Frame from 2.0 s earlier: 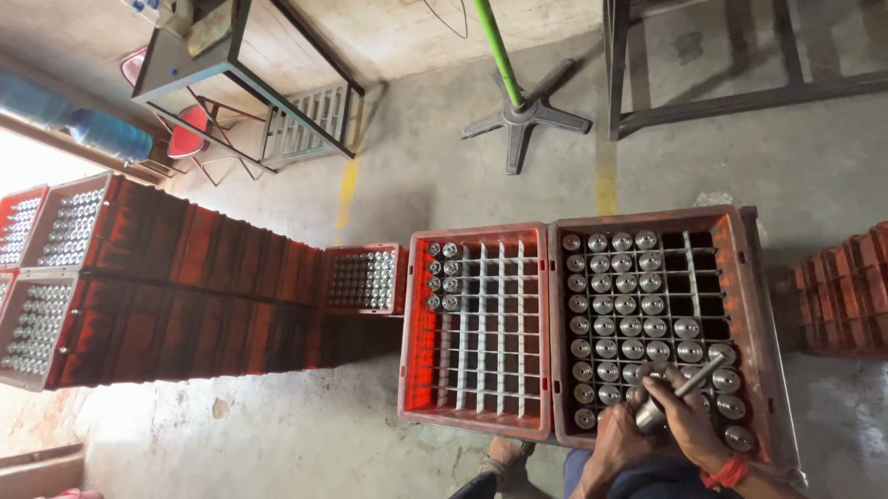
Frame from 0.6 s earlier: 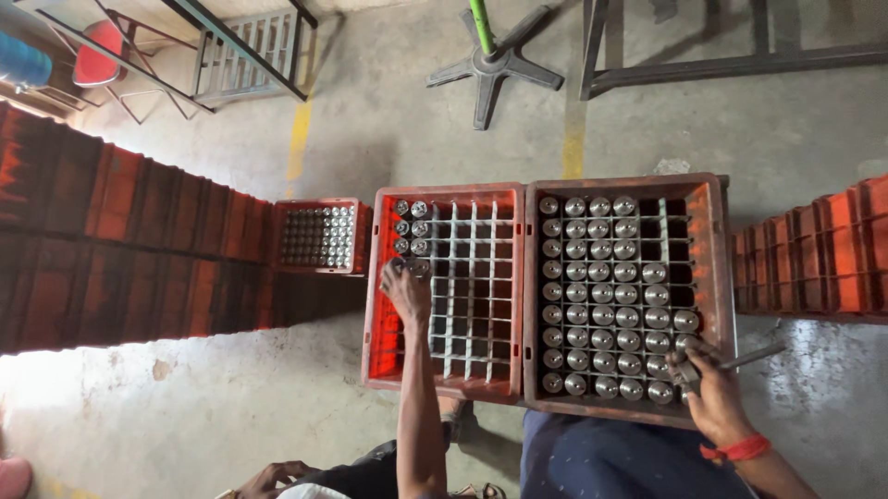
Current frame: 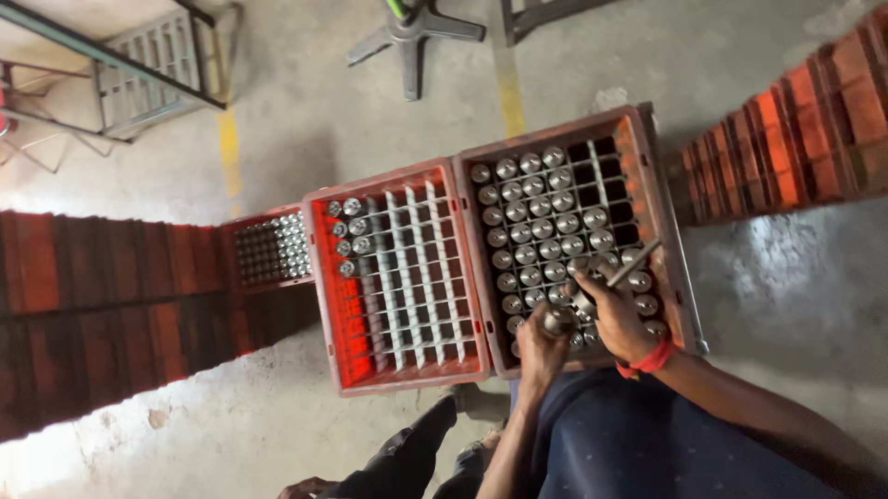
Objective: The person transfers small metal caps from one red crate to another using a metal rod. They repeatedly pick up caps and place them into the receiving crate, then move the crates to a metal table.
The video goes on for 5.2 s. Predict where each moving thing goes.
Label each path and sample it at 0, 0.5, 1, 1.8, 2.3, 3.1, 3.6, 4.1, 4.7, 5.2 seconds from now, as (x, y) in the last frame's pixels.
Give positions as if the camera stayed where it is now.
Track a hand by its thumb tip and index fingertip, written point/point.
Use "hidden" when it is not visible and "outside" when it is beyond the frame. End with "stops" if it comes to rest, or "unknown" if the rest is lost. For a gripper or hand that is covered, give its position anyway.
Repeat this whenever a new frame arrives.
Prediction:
metal rod gauge tool: (615, 279) (629, 295) (724, 265) (675, 280) (659, 281) (632, 283) (623, 296) (734, 239) (698, 310) (654, 307)
shiny metal cylinder cap: (556, 320) (602, 326) (621, 234) stops
shiny metal cylinder cap: (347, 269) (347, 269) (347, 269) (343, 270) (342, 265) (436, 295) (602, 347) (610, 259) (611, 220) (611, 220)
left hand: (569, 321)/(558, 311) (610, 347)/(596, 329) (599, 271)/(634, 233) (361, 257)/(334, 256) (358, 249)/(332, 251) (471, 279)/(461, 286) (614, 353)/(597, 324) (622, 268)/(611, 229) (442, 259)/(436, 246) (386, 252)/(366, 243)
right hand: (580, 279)/(575, 272) (593, 297)/(587, 293) (677, 267)/(675, 242) (643, 286)/(646, 259) (618, 243)/(619, 241) (615, 301)/(593, 275) (584, 303)/(576, 296) (693, 226)/(689, 220) (654, 300)/(652, 282) (620, 294)/(618, 288)

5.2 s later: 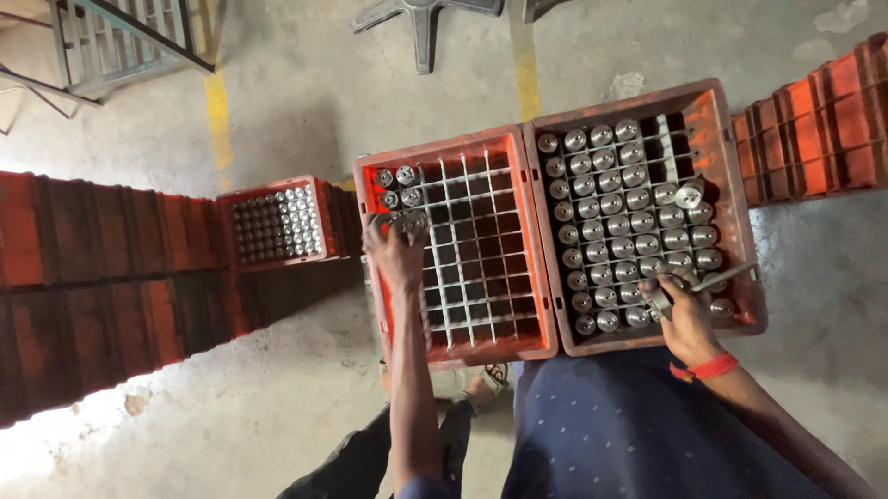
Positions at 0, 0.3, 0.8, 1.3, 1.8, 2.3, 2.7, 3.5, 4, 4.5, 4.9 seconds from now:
metal rod gauge tool: (698, 287) (669, 285) (649, 273) (670, 252) (702, 241) (655, 219) (665, 277) (666, 283) (767, 246) (762, 295) (733, 311)
shiny metal cylinder cap: (412, 222) (474, 270) (614, 312) (653, 292) (652, 171) stops
shiny metal cylinder cap: (390, 217) (390, 217) (390, 217) (390, 217) (390, 217) (390, 217) (382, 220) (638, 321) (653, 184) (685, 163) (685, 163)
left hand: (426, 225)/(404, 216) (486, 260)/(480, 253) (615, 323)/(601, 297) (651, 309)/(632, 291) (622, 184)/(635, 160) (417, 234)/(399, 229) (382, 209)/(363, 213) (640, 332)/(625, 316) (639, 202)/(626, 168) (455, 206)/(428, 205) (411, 196)/(388, 184)
right hand: (662, 274)/(661, 268) (637, 280)/(636, 272) (610, 269)/(607, 261) (636, 266)/(627, 260) (669, 236)/(663, 229) (660, 192)/(657, 196) (642, 258)/(636, 257) (627, 287)/(621, 279) (733, 237)/(727, 228) (722, 279)/(721, 270) (696, 299)/(696, 293)

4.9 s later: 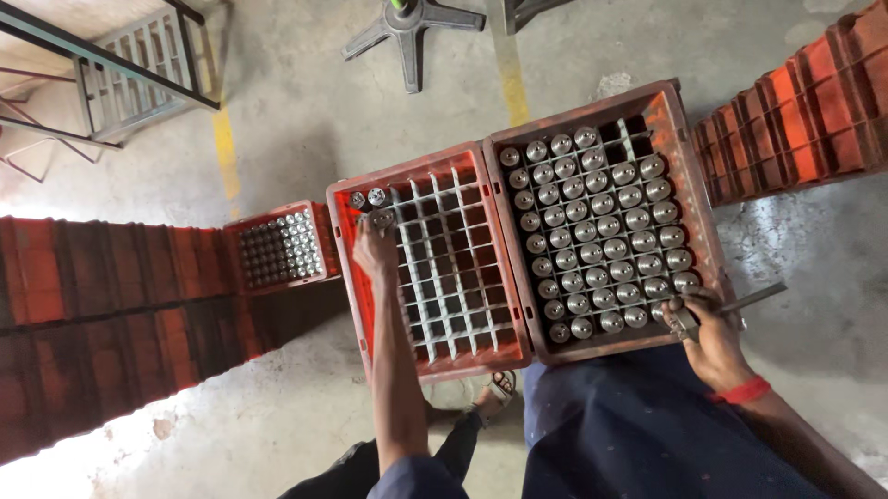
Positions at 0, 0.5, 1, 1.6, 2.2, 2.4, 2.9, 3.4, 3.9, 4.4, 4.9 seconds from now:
metal rod gauge tool: (726, 309) (639, 275) (655, 252) (726, 265) (709, 294) (714, 303) (632, 278) (727, 239) (742, 283) (718, 304) (670, 302)
shiny metal cylinder cap: (382, 219) (544, 301) (620, 293) (616, 149) stops
shiny metal cylinder cap: (361, 219) (361, 219) (361, 219) (361, 219) (360, 220) (344, 242) (592, 323) (599, 259) (610, 126) stops
shiny metal cylinder cap: (376, 197) (376, 197) (376, 197) (376, 197) (376, 197) (376, 197) (376, 197) (376, 197) (376, 197) (374, 199) (427, 257)
left hand: (394, 215)/(370, 206) (553, 302)/(552, 295) (626, 306)/(600, 279) (567, 186)/(567, 170) (376, 215)/(355, 211) (362, 238)/(341, 234) (602, 328)/(592, 312) (611, 280)/(591, 260) (566, 172)/(556, 153) (390, 195)/(361, 182) (456, 244)/(443, 246)
right hand: (687, 299)/(686, 293) (602, 280)/(600, 271) (625, 246)/(624, 235) (693, 265)/(681, 240) (669, 279)/(655, 274) (668, 300)/(661, 289) (594, 282)/(592, 276) (684, 239)/(684, 228) (704, 266)/(703, 258) (680, 286)/(676, 285) (646, 289)/(636, 277)

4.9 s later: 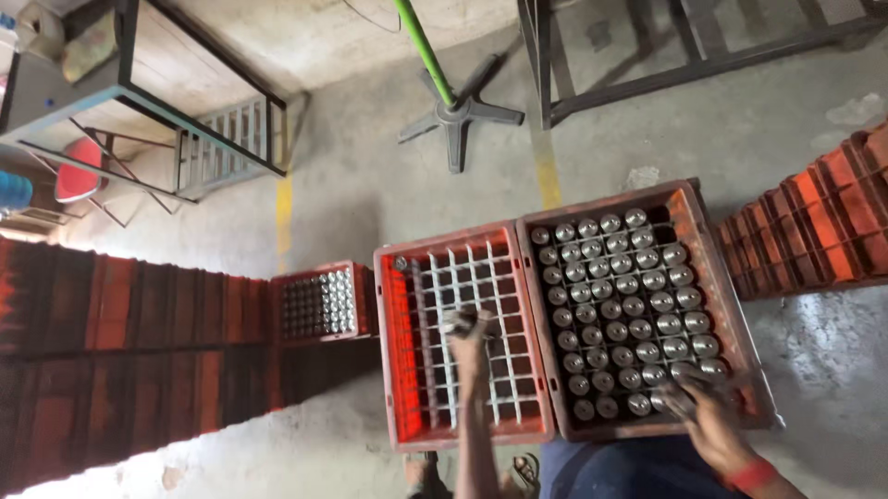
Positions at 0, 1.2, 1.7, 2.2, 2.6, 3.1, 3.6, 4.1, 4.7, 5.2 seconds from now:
metal rod gauge tool: (705, 395) (798, 372) (804, 416) (772, 424) (676, 354) (714, 352) (804, 389) (671, 410) (636, 426) (750, 425)
brownish-red divided crate: (634, 312) (634, 312) (634, 312) (634, 312) (634, 312) (634, 312) (634, 312) (634, 312) (625, 308) (670, 353)
shiny metal cylinder cap: (461, 323) (664, 235) (669, 233) (669, 233) (669, 233) (669, 233) (669, 233) (669, 233) hidden hidden
shiny metal cylinder cap: (401, 263) (401, 263) (401, 263) (394, 305) (616, 405) (653, 390) (653, 219) (668, 212) hidden hidden
left hand: (488, 314)/(476, 315) (650, 256)/(658, 232) (413, 277)/(385, 259) (413, 306)/(389, 293) (631, 413)/(617, 395) (673, 404)/(646, 375) (649, 230)/(655, 194) (603, 371)/(608, 335) (569, 428)/(574, 409) (701, 474)/(690, 447)
right hand: (679, 378)/(668, 365) (756, 362)/(751, 349) (751, 403)/(745, 385) (728, 401)/(721, 392) (636, 362)/(632, 352) (694, 340)/(689, 334) (766, 367)/(761, 361) (650, 416)/(652, 410) (609, 404)/(622, 402) (715, 425)/(714, 437)

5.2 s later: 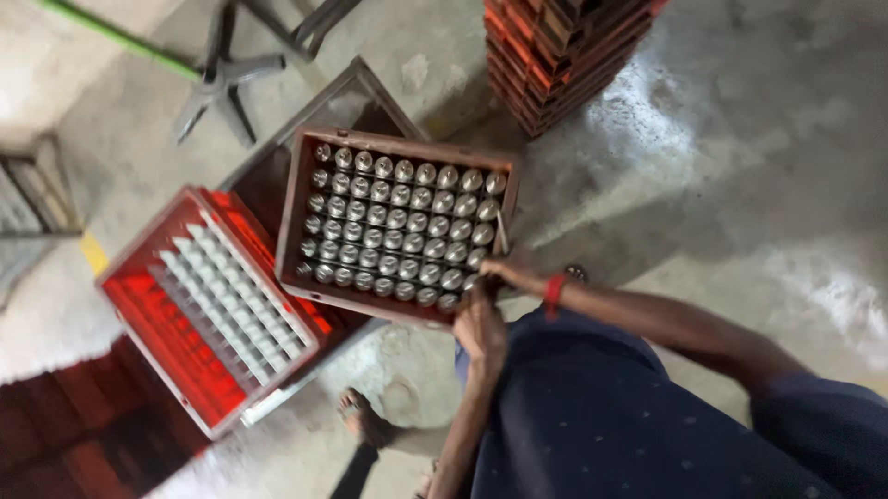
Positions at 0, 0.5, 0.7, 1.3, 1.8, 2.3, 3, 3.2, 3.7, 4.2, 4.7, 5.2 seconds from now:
metal rod gauge tool: (501, 247) (529, 172) (546, 196) (757, 200) hidden hidden (636, 178) (622, 177) (669, 190) (720, 206) (672, 200) (699, 223)
brownish-red divided crate: (398, 226) (452, 248) (454, 254) (610, 247) (621, 188) (573, 179) stops
left hand: (493, 304)/(481, 288) (381, 320)/(380, 324) (377, 330)/(378, 329) (541, 316)/(536, 314) (571, 225)/(562, 233) (527, 183)/(516, 193) (599, 215)/(579, 225) (574, 255)/(563, 255) (542, 322)/(543, 319) (582, 348)/(585, 347) (554, 367)/(558, 368) (375, 288)/(403, 277)
right hand: (475, 262)/(483, 271) (530, 196)/(539, 183) (545, 215)/(550, 203) (731, 213)/(722, 202) (693, 168)/(701, 166) (636, 173)/(639, 178) (613, 191)/(642, 194) (603, 196)/(629, 197) (648, 209)/(671, 216) (695, 222)/(715, 229) (646, 213)/(661, 221) (661, 223)/(670, 241)

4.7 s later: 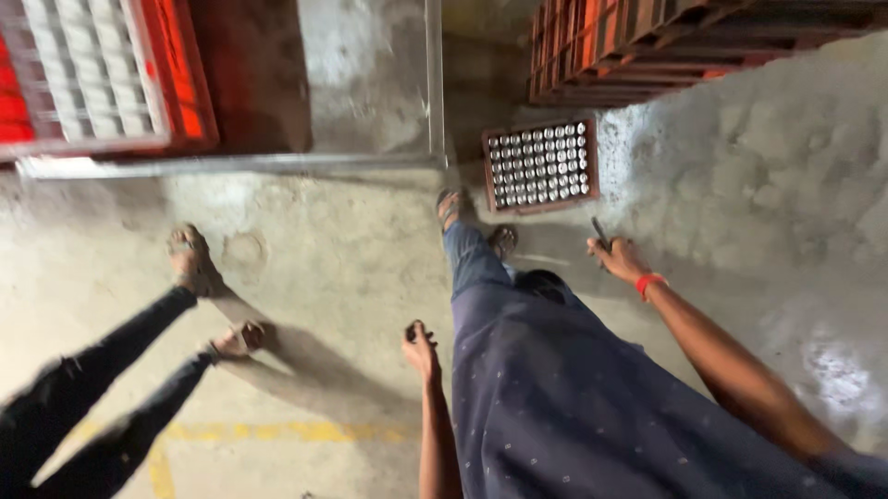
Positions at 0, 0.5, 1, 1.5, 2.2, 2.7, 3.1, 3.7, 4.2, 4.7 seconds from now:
metal rod gauge tool: (602, 238) (606, 270) (608, 306) (611, 309) (623, 283) (597, 238) (499, 154) (255, 45) (479, 96) (499, 86)
bright red divided crate: (76, 69) (76, 69) (76, 69) (76, 69) (76, 69) (76, 69) (76, 69) (81, 0) (350, 20) (351, 2)
left hand: (414, 307)/(415, 309) (292, 122)/(329, 133) (302, 136)/(334, 141) (299, 137)/(331, 138) (294, 132)/(329, 137) (372, 188)/(362, 191) (422, 357)/(432, 361) (160, 206)/(173, 203) (141, 190)/(144, 198) (56, 115)/(25, 110)
right hand: (577, 235)/(581, 248) (582, 252)/(575, 269) (587, 288)/(574, 306) (589, 291)/(577, 307) (599, 267)/(590, 285) (572, 233)/(577, 250) (464, 142)/(465, 176) (223, 63)/(260, 64) (444, 102)/(468, 102) (467, 57)/(478, 79)

